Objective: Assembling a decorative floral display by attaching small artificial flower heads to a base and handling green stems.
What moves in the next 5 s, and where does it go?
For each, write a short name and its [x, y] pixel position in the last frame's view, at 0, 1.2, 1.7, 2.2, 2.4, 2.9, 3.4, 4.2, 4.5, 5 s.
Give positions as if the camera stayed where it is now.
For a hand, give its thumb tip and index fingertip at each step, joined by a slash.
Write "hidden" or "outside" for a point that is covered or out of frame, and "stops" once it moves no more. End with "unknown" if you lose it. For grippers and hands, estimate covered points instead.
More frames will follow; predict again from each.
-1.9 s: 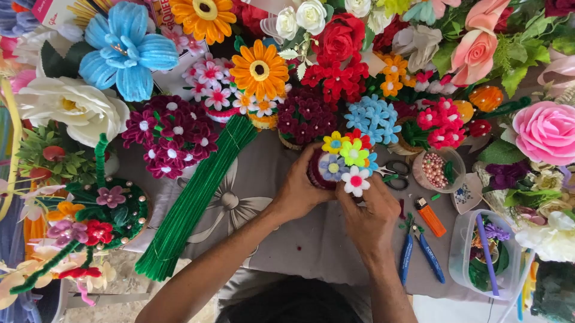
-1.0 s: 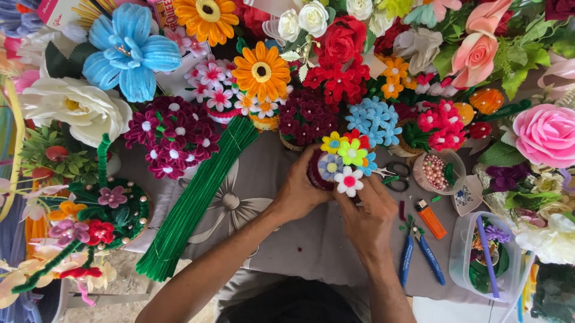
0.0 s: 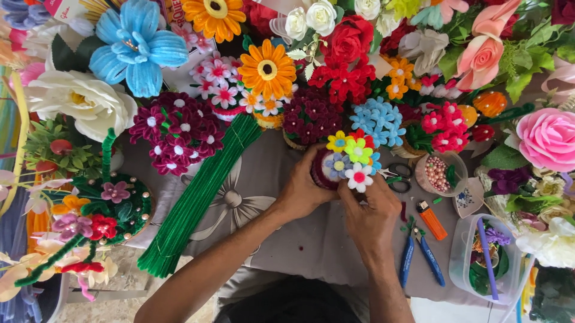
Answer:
right hand: [347, 175]/[347, 180] [344, 191]/[351, 181] [344, 177]/[347, 179] [350, 180]/[350, 185] [349, 179]/[349, 183] [345, 182]/[349, 188] [345, 181]/[348, 191] [347, 183]/[353, 196] [344, 180]/[348, 192] [344, 178]/[347, 194]

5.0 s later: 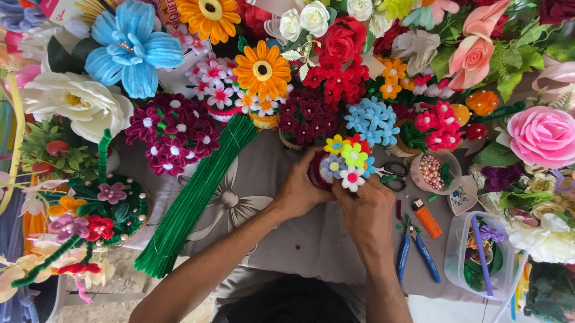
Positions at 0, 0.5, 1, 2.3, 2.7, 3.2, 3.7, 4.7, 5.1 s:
small maroon pot of multicolored pipe-cleaner flowers: [341, 164] [340, 164] [339, 163] [340, 165] [338, 164] [334, 166] [345, 173] [352, 175] [352, 174]
left hand: [342, 197]/[335, 150] [343, 197]/[334, 152] [344, 198]/[336, 152] [345, 198]/[339, 154] [342, 200]/[340, 155] [339, 211]/[343, 168] [334, 208]/[339, 166] [349, 200]/[343, 163] [342, 191]/[343, 168]
right hand: [339, 178]/[343, 193] [340, 179]/[345, 195] [338, 179]/[342, 190] [337, 183]/[344, 195] [348, 190]/[352, 187] [378, 189]/[384, 184] [356, 184]/[363, 182] [354, 189]/[363, 188] [353, 188]/[368, 174]

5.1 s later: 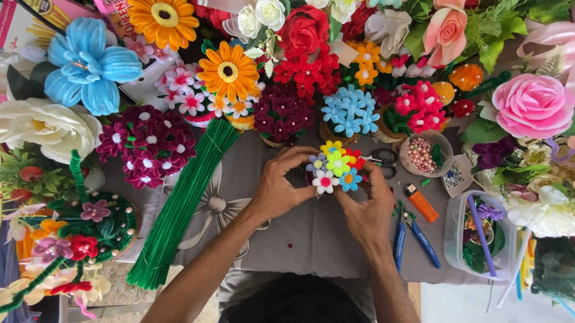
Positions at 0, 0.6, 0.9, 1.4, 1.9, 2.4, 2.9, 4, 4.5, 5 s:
pink pipe-cleaner flower with green stem: hidden hidden hidden hidden hidden hidden hidden [369, 197] [351, 207] [349, 226]
left hand: [325, 185]/[322, 162] [322, 180]/[320, 165] [318, 180]/[316, 167] [317, 181]/[317, 165] [316, 179]/[315, 165] [316, 180]/[315, 167] [314, 180]/[315, 167] [319, 183]/[316, 161] [323, 187]/[319, 154] [322, 248]/[322, 217]
right hand: [335, 180]/[350, 164] [337, 176]/[347, 160] [342, 174]/[345, 161] [342, 174]/[345, 161] [340, 172]/[344, 161] [337, 177]/[346, 161] [388, 176]/[384, 161] [355, 212]/[353, 199] [351, 213]/[350, 202] [344, 234]/[342, 225]

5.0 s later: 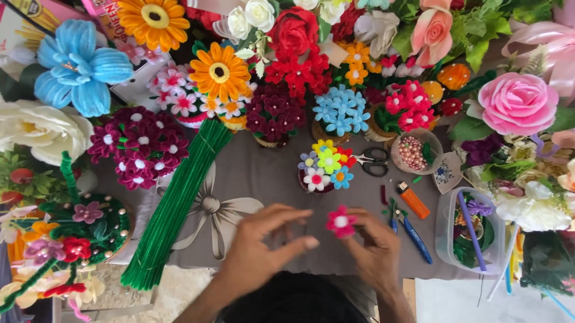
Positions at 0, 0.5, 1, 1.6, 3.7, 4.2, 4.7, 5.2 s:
pink pipe-cleaner flower with green stem: [341, 222] [332, 226] [327, 221] [240, 196] [300, 224] [339, 250] [338, 234] [372, 201]
left hand: [314, 243]/[314, 213] [328, 229]/[332, 219] [322, 226]/[324, 217] [252, 209]/[246, 193] [307, 232]/[311, 220] [333, 254]/[339, 242] [330, 236]/[338, 224] [312, 209]/[299, 170]
right hand: [337, 229]/[335, 220] [349, 233]/[352, 213] [416, 215]/[415, 211] outside/[548, 250] unknown

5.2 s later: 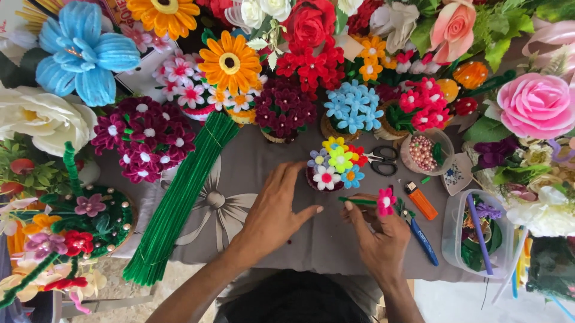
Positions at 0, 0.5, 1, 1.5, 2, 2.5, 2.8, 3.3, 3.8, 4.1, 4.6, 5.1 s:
pink pipe-cleaner flower with green stem: [385, 202] [383, 209] [389, 212] [389, 216] [382, 219] [377, 219] [377, 223] [383, 218] [386, 212] [378, 203] [373, 197] [373, 184]
left hand: [321, 208]/[309, 167] [320, 212]/[310, 189] [340, 223]/[345, 217] [348, 222]/[352, 213] [348, 220]/[351, 213] [344, 221]/[349, 213] [344, 221]/[348, 217] [342, 219]/[347, 216] [327, 202]/[305, 174] [336, 198]/[313, 148] [341, 195]/[324, 160] [348, 189]/[330, 150]
right hand: [347, 206]/[349, 202] [344, 213]/[344, 210] [354, 222]/[353, 210] [361, 218]/[358, 214] [354, 222]/[354, 213] [349, 224]/[351, 219] [351, 225]/[352, 220] [349, 221]/[350, 214] [354, 210]/[359, 203] [349, 200]/[351, 194] [347, 191]/[356, 183] [353, 179]/[358, 170]

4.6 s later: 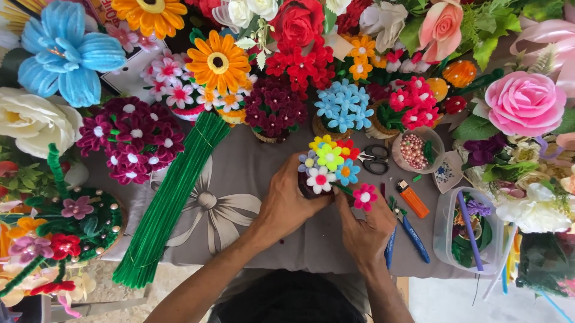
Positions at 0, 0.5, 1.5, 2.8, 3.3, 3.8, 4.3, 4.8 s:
pink pipe-cleaner flower with green stem: [364, 196] [364, 183] [354, 180] [349, 181] stops
left hand: [332, 195]/[315, 160] [339, 189]/[321, 150] [331, 188]/[319, 161] [329, 183]/[319, 156] [330, 187]/[318, 152] [330, 182]/[319, 159] [333, 186]/[317, 155] [330, 184]/[317, 154]
right hand: [338, 190]/[347, 183] [344, 178]/[349, 170] [337, 177]/[339, 173] [332, 180]/[337, 177] [331, 179]/[336, 182] [334, 180]/[338, 182] [330, 177]/[333, 176] [332, 182]/[337, 179]

